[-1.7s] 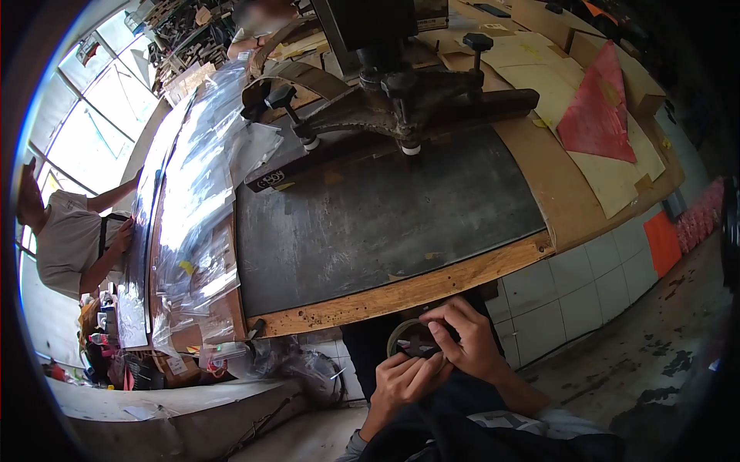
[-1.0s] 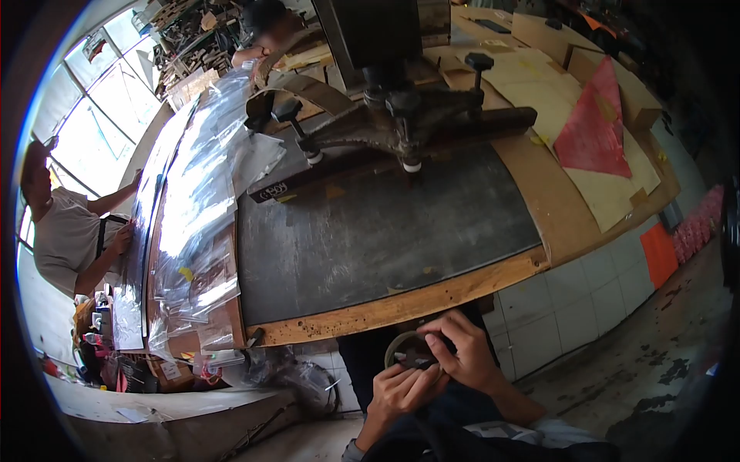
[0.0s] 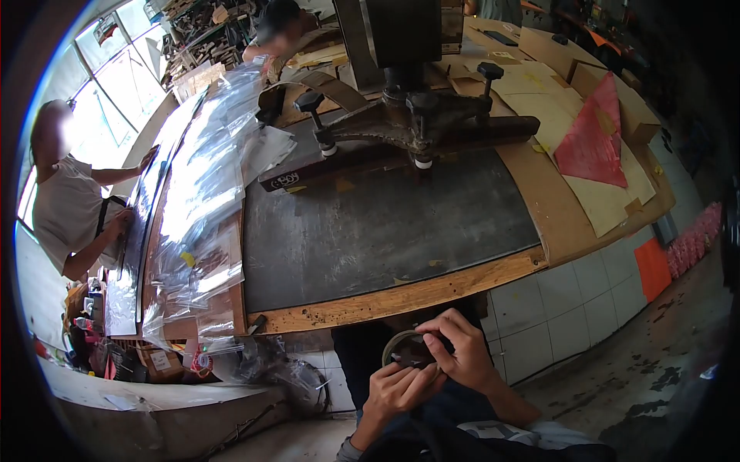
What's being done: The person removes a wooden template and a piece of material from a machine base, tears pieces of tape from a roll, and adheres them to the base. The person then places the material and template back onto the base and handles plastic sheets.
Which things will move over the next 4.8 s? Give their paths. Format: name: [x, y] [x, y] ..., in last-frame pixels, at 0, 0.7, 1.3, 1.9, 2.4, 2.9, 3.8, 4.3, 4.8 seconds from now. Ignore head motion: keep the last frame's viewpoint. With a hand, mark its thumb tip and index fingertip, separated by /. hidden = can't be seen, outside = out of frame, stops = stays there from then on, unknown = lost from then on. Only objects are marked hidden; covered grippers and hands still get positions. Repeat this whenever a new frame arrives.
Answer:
yellow tape roll: [408, 355] [408, 351] [409, 352] [410, 350] [404, 289] [404, 319] [393, 312] stops
left hand: [439, 372]/[432, 368] [439, 371]/[432, 364] [441, 370]/[434, 366] [440, 371]/[435, 363] [423, 323]/[412, 313] [434, 349]/[428, 334] [428, 344]/[414, 329] stops

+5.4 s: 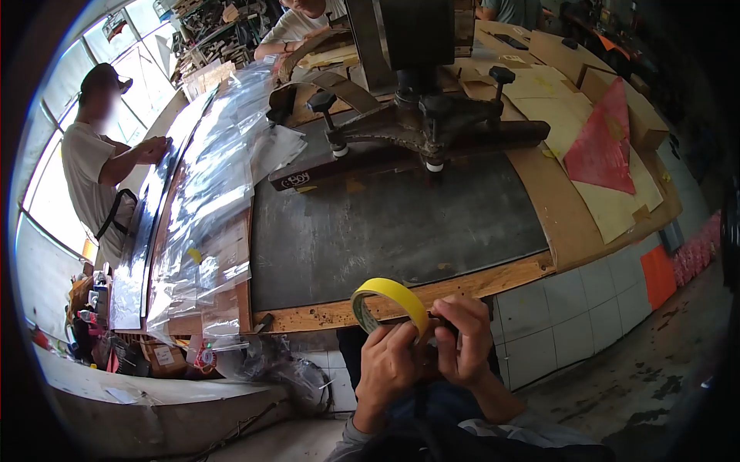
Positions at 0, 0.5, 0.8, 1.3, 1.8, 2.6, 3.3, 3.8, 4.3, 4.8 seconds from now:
yellow tape roll: [391, 311] [397, 314] [391, 315] [384, 303] [391, 323] [303, 340] [270, 249] stops
small piece of yellow tape: hidden hidden hidden hidden hidden [526, 299] [399, 238] [392, 209] [389, 179] [391, 179]
left hand: [426, 335]/[415, 324] [425, 336]/[421, 328] [420, 338]/[417, 319] [414, 328]/[406, 330] [422, 351]/[413, 349] [325, 344]/[312, 342] [288, 260]/[280, 254] stops
right hand: [430, 328]/[435, 303] [433, 321]/[439, 314] [424, 336]/[424, 325] [428, 331]/[427, 316] [427, 357]/[430, 347] [542, 292]/[537, 287] [415, 241]/[413, 237] [405, 217]/[404, 215] [398, 200]/[397, 190] [397, 199]/[397, 189]

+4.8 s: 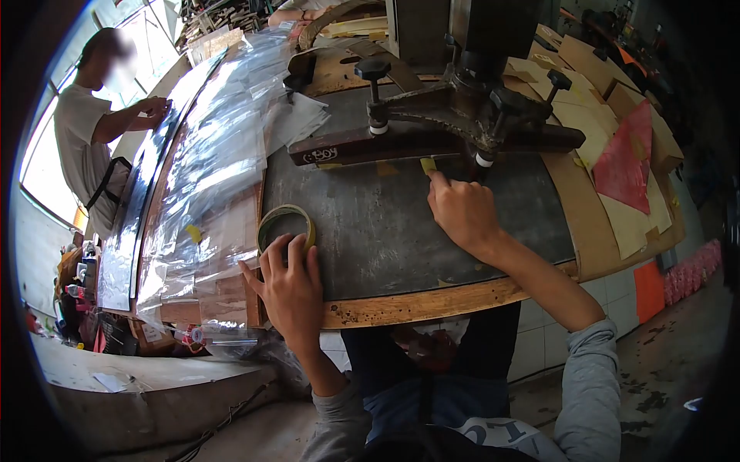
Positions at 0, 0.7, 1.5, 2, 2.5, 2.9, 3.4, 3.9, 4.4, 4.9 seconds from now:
yellow tape roll: [287, 231] [290, 227] [291, 223] [293, 221] [294, 220] [294, 219] [291, 223] [291, 230] [301, 236] [301, 236]
left hand: [310, 249]/[300, 239] [310, 249]/[301, 237] [310, 250]/[301, 238] [309, 249]/[301, 237] [309, 250]/[301, 238] [309, 249]/[301, 238] [309, 250]/[300, 238] [320, 250]/[314, 224] [402, 184]/[409, 165] [398, 184]/[415, 159]
right hand: [434, 189]/[434, 178] [432, 187]/[432, 173] [432, 188]/[429, 167] [429, 186]/[428, 167] [430, 185]/[429, 166] [429, 187]/[429, 164] [430, 188]/[429, 160] [433, 190]/[428, 152] [435, 195]/[432, 180] [437, 192]/[439, 153]

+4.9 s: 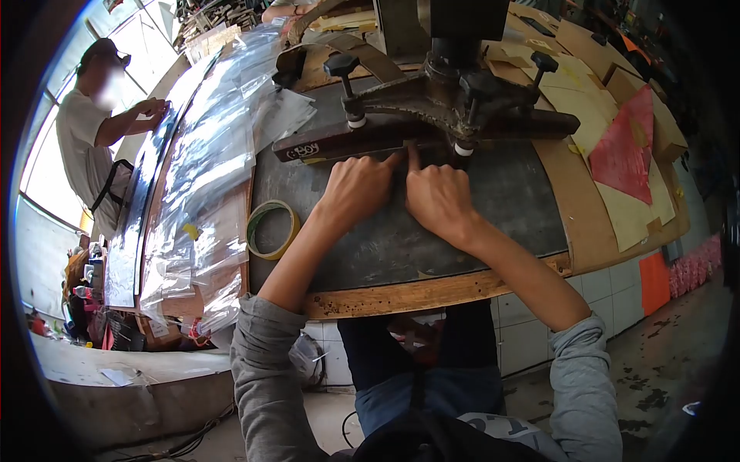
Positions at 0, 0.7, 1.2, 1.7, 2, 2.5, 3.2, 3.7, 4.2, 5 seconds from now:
yellow tape roll: [274, 230] [274, 230] [274, 230] [274, 230] [294, 251] [450, 320] [444, 346] [441, 346] [420, 347] [411, 332]
left hand: [380, 176]/[397, 150] [378, 175]/[402, 140] [377, 175]/[401, 138] [335, 200]/[329, 174] [319, 266]/[311, 256] [458, 347]/[452, 332] [458, 368]/[459, 343] [459, 361]/[458, 346] [444, 357]/[443, 343] [434, 351]/[427, 347]
right hand: [420, 182]/[421, 143] [417, 185]/[420, 169] [417, 184]/[419, 143] [416, 188]/[412, 152] [403, 300]/[394, 257] [458, 348]/[481, 298] [454, 375]/[491, 328] [473, 358]/[491, 340] [455, 369]/[453, 370] [451, 355]/[460, 346]

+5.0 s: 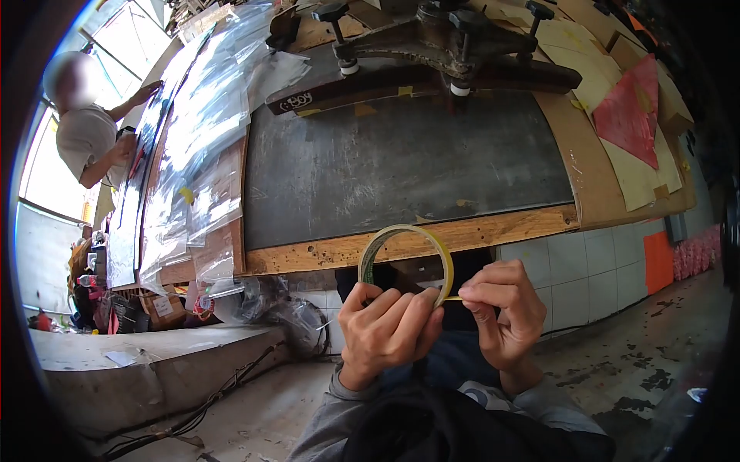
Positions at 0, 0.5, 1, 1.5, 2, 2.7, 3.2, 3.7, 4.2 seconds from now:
yellow tape roll: [406, 268] [411, 292] [195, 244] [198, 184] stops
small piece of yellow tape: hidden hidden [552, 152] [495, 86] [488, 92] stops
left hand: [435, 299]/[426, 295] [435, 322]/[425, 329] [223, 248]/[216, 250] [208, 199]/[201, 192] stops
right hand: [453, 302]/[463, 290] [457, 325]/[464, 321] [568, 163]/[568, 151] [513, 103]/[507, 93] [505, 107]/[499, 97] [511, 109]/[501, 89] [511, 109]/[501, 87] [510, 108]/[501, 86] [509, 108]/[497, 77]

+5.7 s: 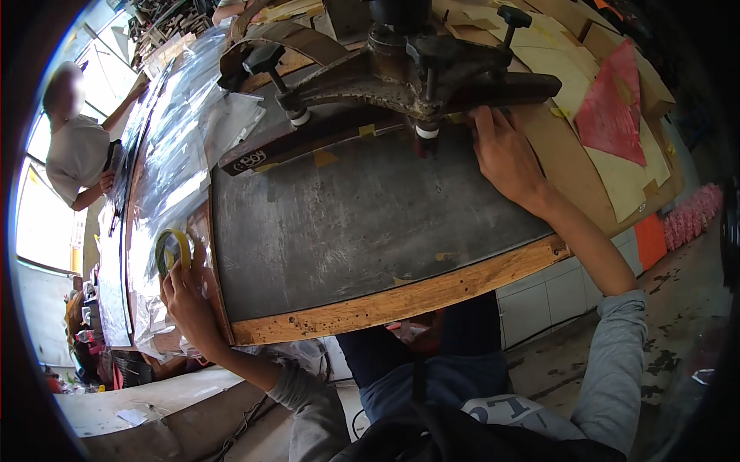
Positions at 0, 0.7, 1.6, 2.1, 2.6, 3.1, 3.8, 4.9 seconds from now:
left hand: [183, 274]/[177, 263] [183, 274]/[178, 263] [184, 273]/[179, 262] [183, 276]/[178, 264] [185, 274]/[180, 263] [183, 275]/[178, 262] [169, 273]/[162, 258] [356, 136]/[358, 120]
right hand: [482, 133]/[474, 115] [482, 132]/[474, 111] [487, 144]/[463, 117] [487, 145]/[466, 111] [486, 145]/[462, 110] [486, 143]/[462, 110] [489, 138]/[470, 119] [462, 109]/[456, 90]

